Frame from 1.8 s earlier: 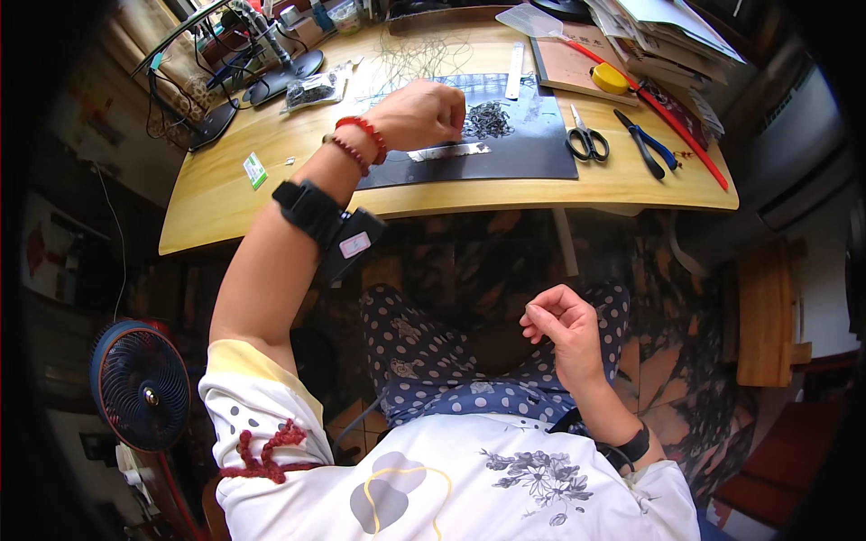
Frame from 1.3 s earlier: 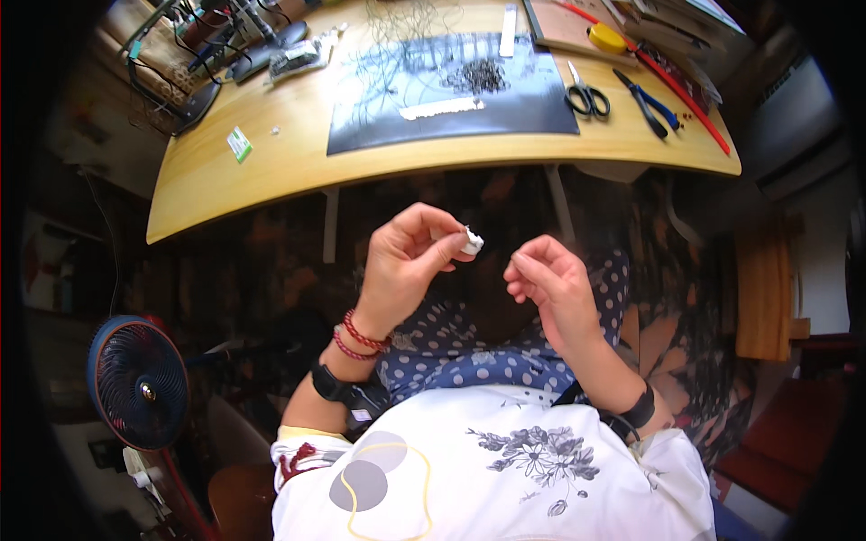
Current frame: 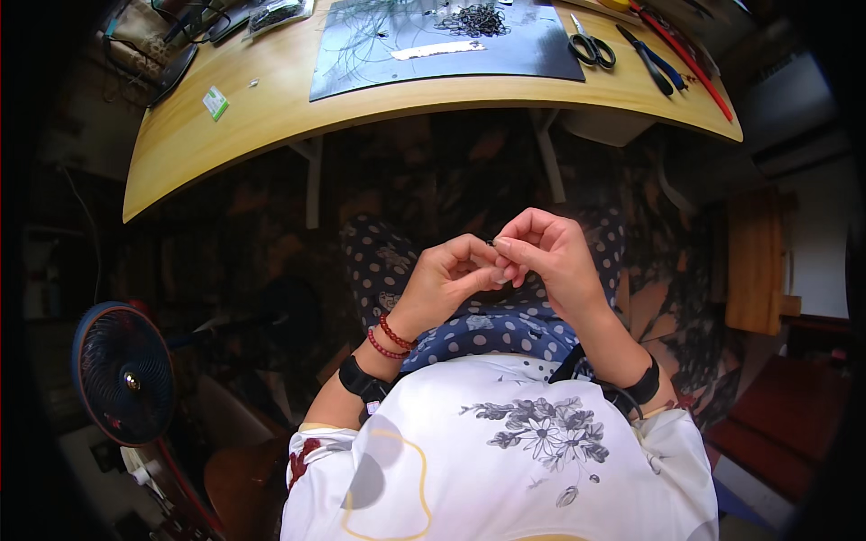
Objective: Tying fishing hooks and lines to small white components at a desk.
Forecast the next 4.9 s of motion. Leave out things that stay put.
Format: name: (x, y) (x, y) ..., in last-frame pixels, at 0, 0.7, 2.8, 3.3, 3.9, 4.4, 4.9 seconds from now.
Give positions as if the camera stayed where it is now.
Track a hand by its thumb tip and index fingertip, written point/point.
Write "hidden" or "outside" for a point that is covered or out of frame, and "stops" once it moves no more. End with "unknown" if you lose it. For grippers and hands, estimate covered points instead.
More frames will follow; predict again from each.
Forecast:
small metal fishing hook: (492, 243) (490, 238) (491, 250) (494, 248) (492, 262) (489, 253) (493, 244)
thin green fishing line: hidden hidden (485, 232) (485, 244) (486, 259) (493, 250) (499, 242)
left hand: (499, 277)/(505, 251) (475, 253)/(471, 247) (471, 248)/(488, 226) (450, 249)/(490, 224) (473, 263)/(489, 252) (442, 249)/(468, 199) (455, 269)/(494, 223)
right hand: (500, 240)/(501, 241) (501, 234)/(499, 242) (501, 247)/(509, 251) (503, 248)/(511, 245) (506, 262)/(509, 259) (505, 253)/(515, 249) (507, 246)/(516, 242)

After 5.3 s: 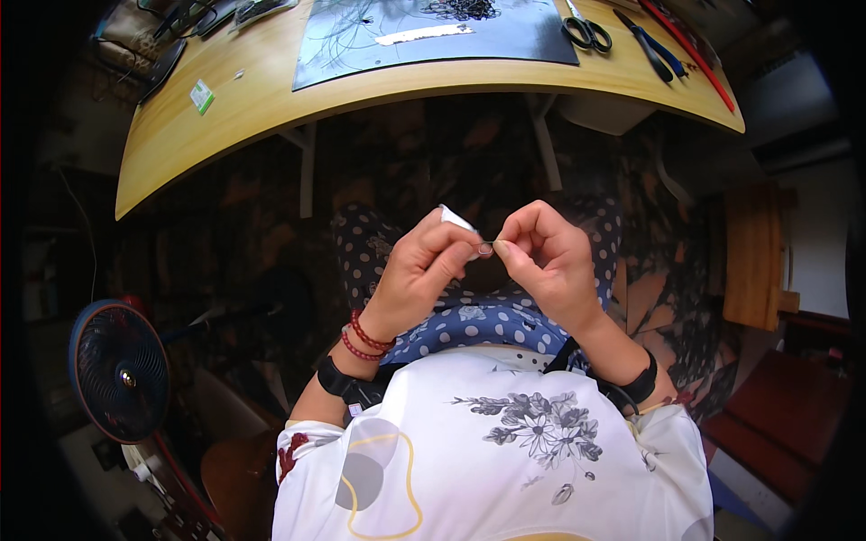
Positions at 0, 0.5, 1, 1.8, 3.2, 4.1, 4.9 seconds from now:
left hand: (466, 246)/(484, 217) (429, 216)/(466, 188) (395, 225)/(469, 196) (457, 230)/(485, 206) (465, 238)/(486, 216) (438, 235)/(476, 212) (478, 250)/(486, 200)

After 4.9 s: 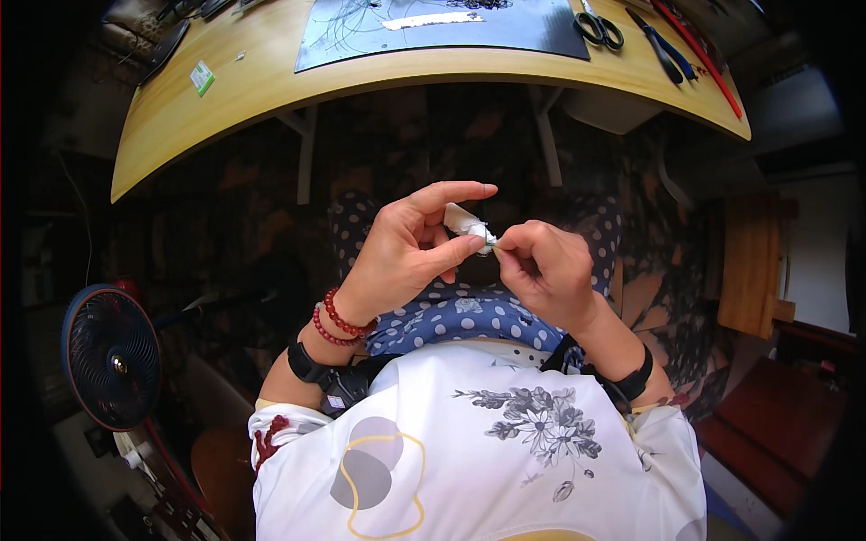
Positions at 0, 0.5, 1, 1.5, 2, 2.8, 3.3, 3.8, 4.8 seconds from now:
small metal fishing hook: (491, 246) (485, 244) (485, 250) (485, 239) (485, 240) (473, 218) (482, 232) stops
left hand: (479, 242)/(489, 191) (469, 242)/(480, 192) (470, 249)/(486, 204) (456, 227)/(470, 186) (480, 243)/(478, 197) (464, 223)/(456, 197) (472, 229)/(470, 211) (478, 233)/(485, 220) (482, 233)/(481, 233)
right hand: (501, 249)/(512, 248) (500, 246)/(510, 241) (499, 253)/(510, 247) (499, 242)/(508, 236) (493, 246)/(502, 239) (487, 240)/(490, 218) (489, 235)/(493, 230) (488, 233)/(483, 232) (499, 232)/(502, 230)

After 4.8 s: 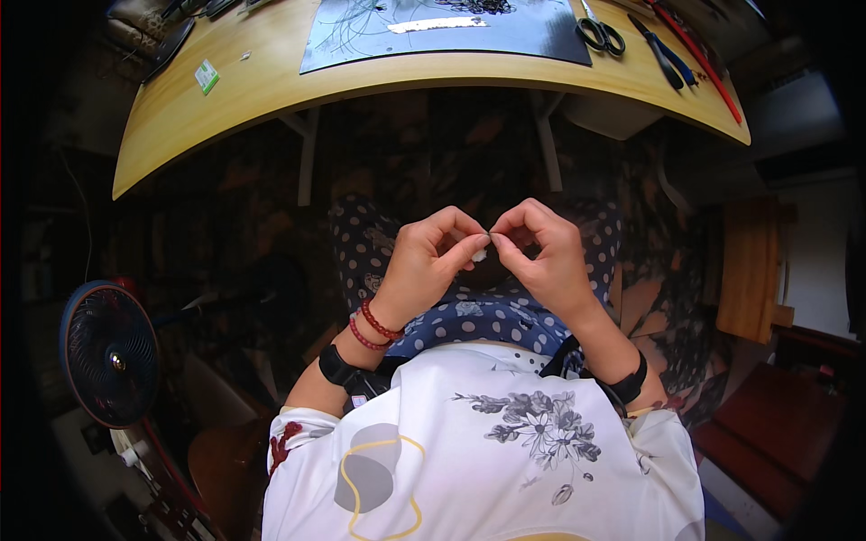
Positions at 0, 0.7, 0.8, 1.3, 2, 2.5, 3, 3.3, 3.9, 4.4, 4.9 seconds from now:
small metal fishing hook: (489, 234) (490, 233) (494, 231) (497, 228) (494, 236) (503, 240) (515, 233) (521, 229) (509, 235) (502, 233) (492, 243)
left hand: (482, 236)/(482, 237) (482, 235)/(484, 231) (483, 235)/(486, 231) (448, 215)/(467, 224) (474, 233)/(474, 249) (484, 241)/(474, 259) (452, 214)/(466, 213) (384, 207)/(380, 188) (500, 238)/(500, 236) (488, 233)/(488, 236) (481, 245)/(479, 247)
right hand: (499, 236)/(503, 233) (501, 240)/(508, 234) (503, 237)/(510, 230) (509, 234)/(515, 229) (511, 243)/(515, 237) (518, 242)/(522, 238) (529, 236)/(536, 233) (535, 232)/(540, 232) (523, 238)/(524, 234) (512, 236)/(521, 233) (567, 117)/(585, 110)

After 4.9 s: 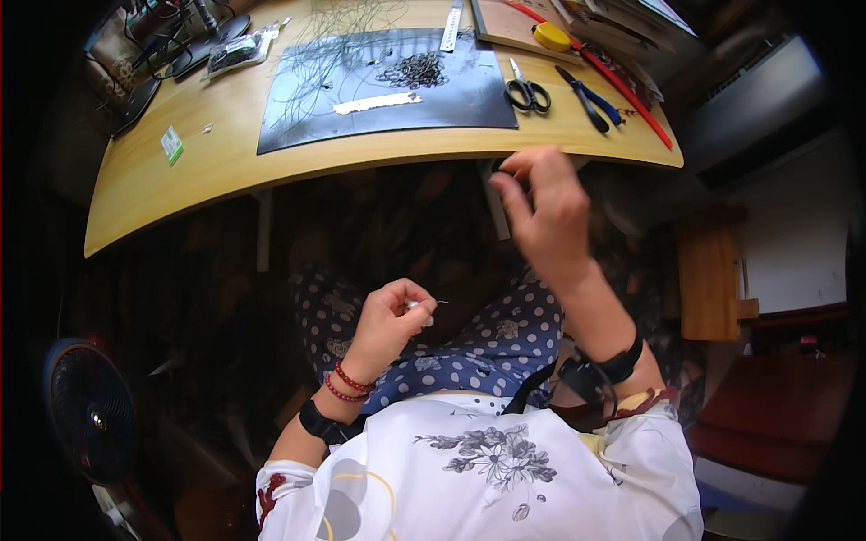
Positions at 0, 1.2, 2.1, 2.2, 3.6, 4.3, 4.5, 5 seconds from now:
small metal fishing hook: (442, 302) (414, 279) (424, 282) (430, 270) hidden (429, 301) (431, 299) (435, 292)
blue-handled pliers: (587, 97) (461, 286) (463, 282) (468, 279) (460, 301) (461, 305) (459, 304) (466, 297)
left hand: (432, 304)/(431, 306) (405, 284)/(406, 289) (412, 288)/(415, 295) (399, 285)/(407, 292) (386, 282)/(401, 287) (402, 287)/(412, 299) (408, 289)/(418, 302) (402, 285)/(415, 295)
right hand: (500, 180)/(516, 172) (470, 304)/(473, 291) (450, 299)/(475, 296) (458, 293)/(484, 293) (453, 310)/(465, 302) (452, 315)/(467, 308) (451, 313)/(466, 308) (457, 306)/(472, 301)

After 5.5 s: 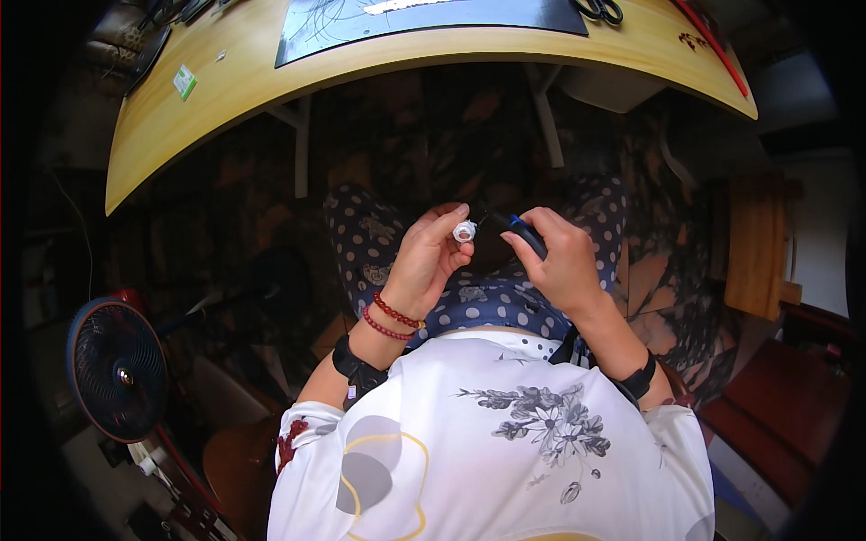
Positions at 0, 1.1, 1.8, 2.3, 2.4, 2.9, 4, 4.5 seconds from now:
small metal fishing hook: (482, 220) hidden (468, 193) (467, 194) (463, 191) (469, 196) hidden (470, 203)
blue-handled pliers: (518, 226) (514, 219) (643, 5) (647, 9) (648, 10) (653, 14) stops
black-handled scissors: (597, 7) (597, 7) (597, 7) outside outside (517, 212) (501, 220) (530, 178)
right hand: (508, 236)/(524, 226) (513, 227)/(526, 211) (644, 11)/(658, 2) (603, 7)/outside (608, 5)/outside (533, 234)/(532, 203) (521, 237)/(511, 213) (546, 194)/(543, 169)

